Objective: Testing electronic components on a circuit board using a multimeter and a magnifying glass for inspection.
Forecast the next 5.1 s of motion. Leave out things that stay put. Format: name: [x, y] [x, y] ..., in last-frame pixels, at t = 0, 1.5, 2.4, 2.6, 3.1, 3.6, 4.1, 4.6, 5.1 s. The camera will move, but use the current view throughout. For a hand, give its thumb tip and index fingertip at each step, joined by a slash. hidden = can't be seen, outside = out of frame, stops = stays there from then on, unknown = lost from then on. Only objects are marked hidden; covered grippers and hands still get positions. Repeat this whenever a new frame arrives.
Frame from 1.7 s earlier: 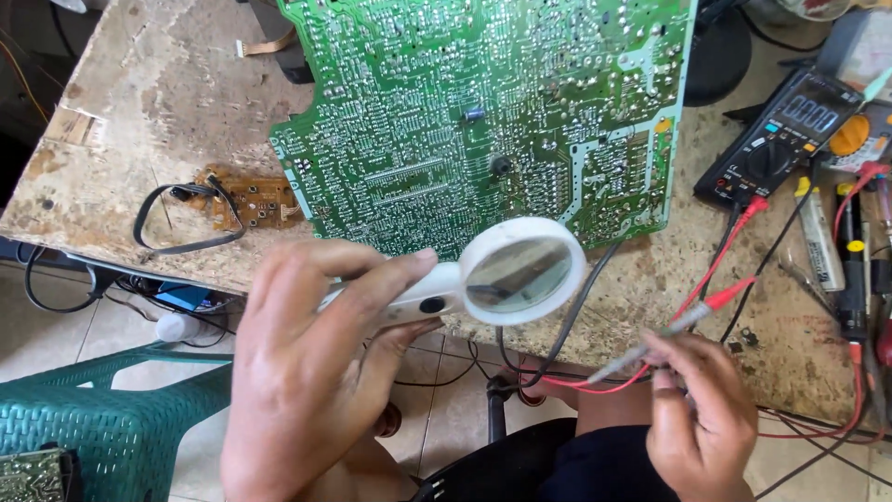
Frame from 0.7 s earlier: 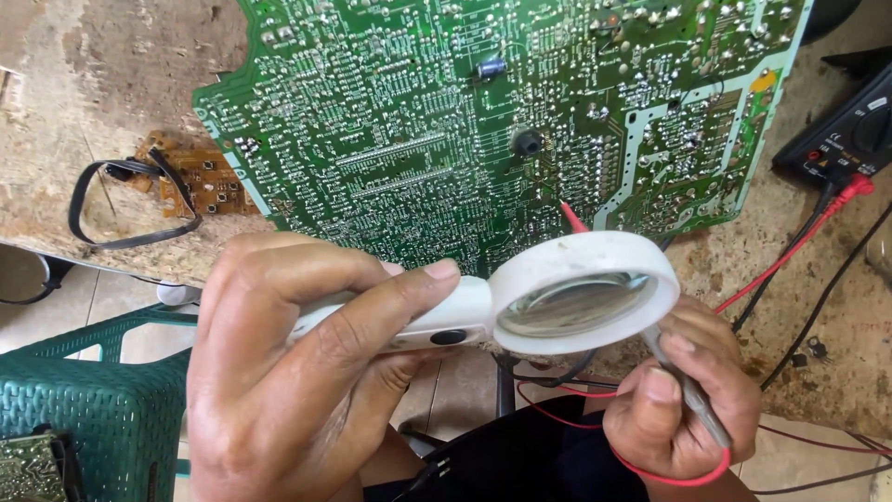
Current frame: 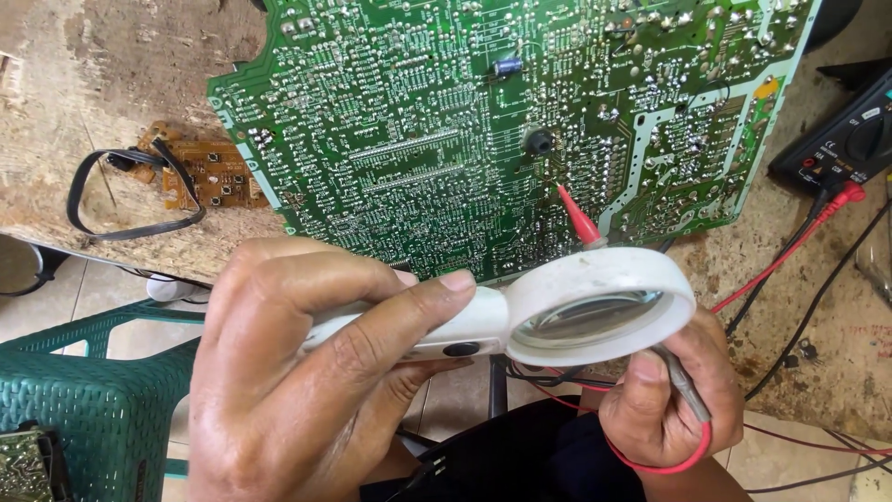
white magnifying glass: [507, 318] [504, 352] [254, 413] [224, 421] [199, 426] [236, 413] [206, 385] [208, 370] [202, 365]
grey test probe with bright red tip: [663, 354] [614, 290] [659, 307] [664, 303] [673, 303] stops
left hand: [435, 314]/[457, 280] [429, 356]/[459, 311] [184, 426]/[204, 362] [166, 440]/[173, 372] [135, 446]/[159, 378] [192, 435]/[182, 371] [180, 416]/[140, 342] [160, 386]/[121, 339] [155, 380]/[111, 335]
right hand: [647, 363]/[673, 324] [665, 381]/[671, 348] [695, 379]/[702, 341] [694, 369]/[698, 330] [700, 372]/[704, 328] [696, 376]/[708, 331] [703, 376]/[711, 332] [702, 375]/[716, 335] [699, 379]/[716, 339]

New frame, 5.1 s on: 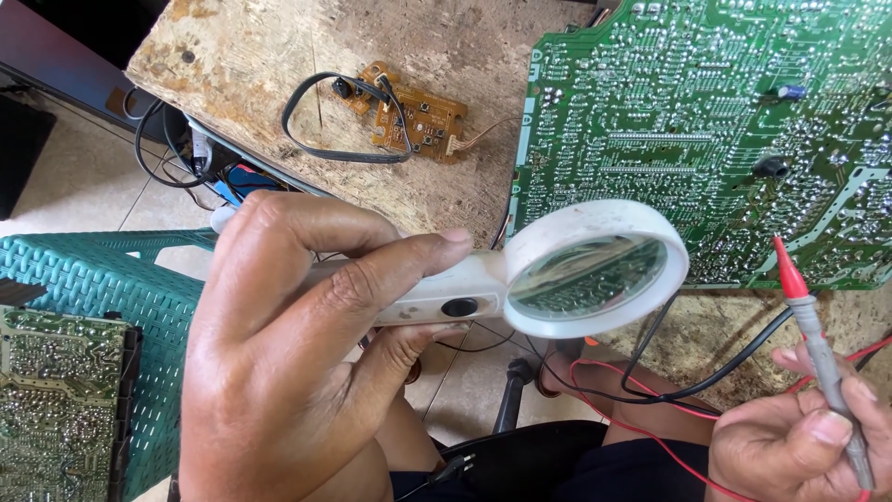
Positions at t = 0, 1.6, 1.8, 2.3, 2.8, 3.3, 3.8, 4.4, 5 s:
white magnifying glass: [505, 283] [504, 275] [495, 271] [515, 268] [537, 232] [576, 215] [549, 215] outside hidden
grey test probe with bright red tip: [818, 351] hidden outside outside outside outside outside outside [784, 338]
left hand: [436, 288]/[447, 234] [417, 281]/[438, 230] [411, 286]/[434, 231] [428, 281]/[445, 227] [467, 253]/[468, 190] [508, 237]/[504, 165] [496, 241]/[483, 172] [282, 114]/[204, 58] unknown
right hand: [836, 426]/[857, 393] outside outside outside outside outside outside outside [811, 428]/[852, 393]

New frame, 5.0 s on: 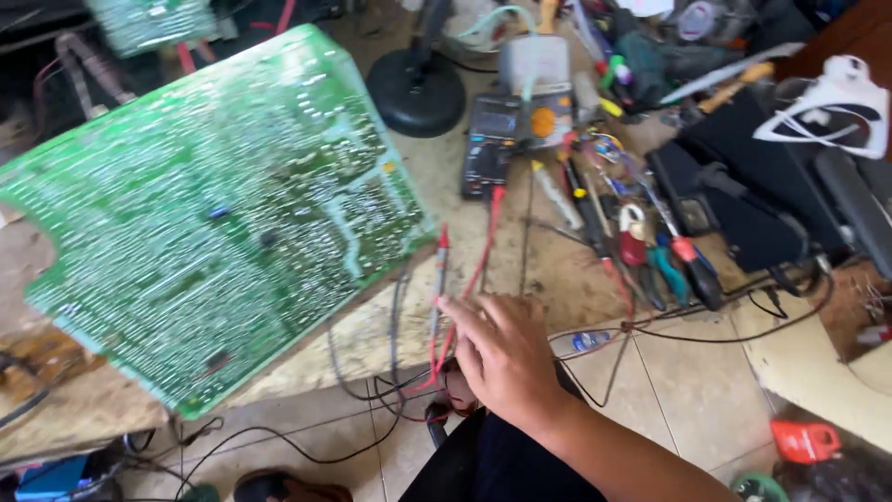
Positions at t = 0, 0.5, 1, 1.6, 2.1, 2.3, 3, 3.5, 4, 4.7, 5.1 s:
grey test probe with orange-red tip: [592, 248] [592, 248] [592, 248] [607, 256] [613, 253] [634, 251] [672, 363] [621, 386] [644, 272] [606, 267] [606, 270]
black test probe: hidden [653, 274] hidden hidden hidden hidden [655, 313] [638, 363] [502, 306] [512, 300] [515, 293]
right hand: [462, 333]/[447, 302] [661, 295]/[667, 281] [639, 287]/[647, 279] [633, 278]/[645, 278] [640, 274]/[651, 269] [661, 282]/[670, 277] [698, 392]/[694, 387] [646, 408]/[633, 408] [659, 326]/[657, 292] [602, 267]/[594, 260] [594, 273]/[586, 276]

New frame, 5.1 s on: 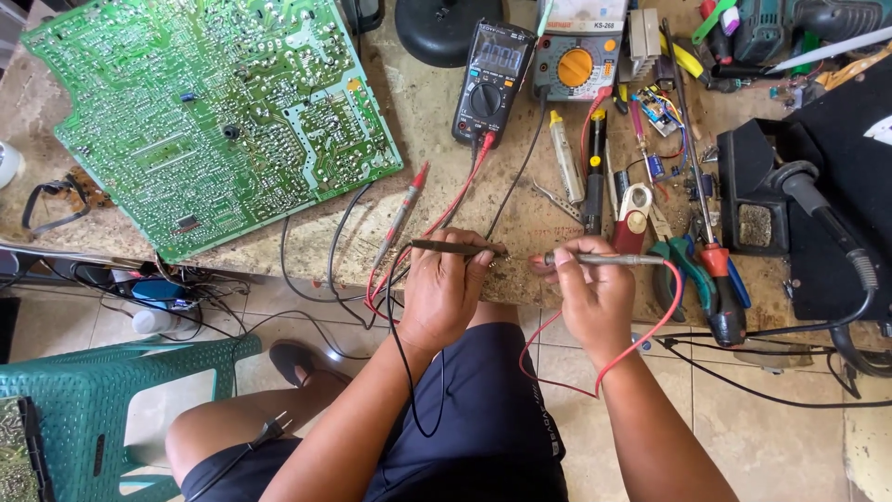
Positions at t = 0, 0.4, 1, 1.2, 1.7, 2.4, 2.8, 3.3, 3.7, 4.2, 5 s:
black test probe: [456, 247] [459, 241] [464, 244] [465, 244] [464, 245] [463, 245] [461, 245] [459, 245] [473, 291] [487, 318] [489, 323]
left hand: [494, 255]/[485, 246] [496, 251]/[486, 246] [499, 253]/[490, 246] [500, 252]/[490, 246] [499, 253]/[490, 247] [501, 253]/[491, 244] [500, 253]/[491, 245] [497, 253]/[487, 247] [504, 284]/[494, 265] [515, 291]/[504, 275] [517, 290]/[508, 278]

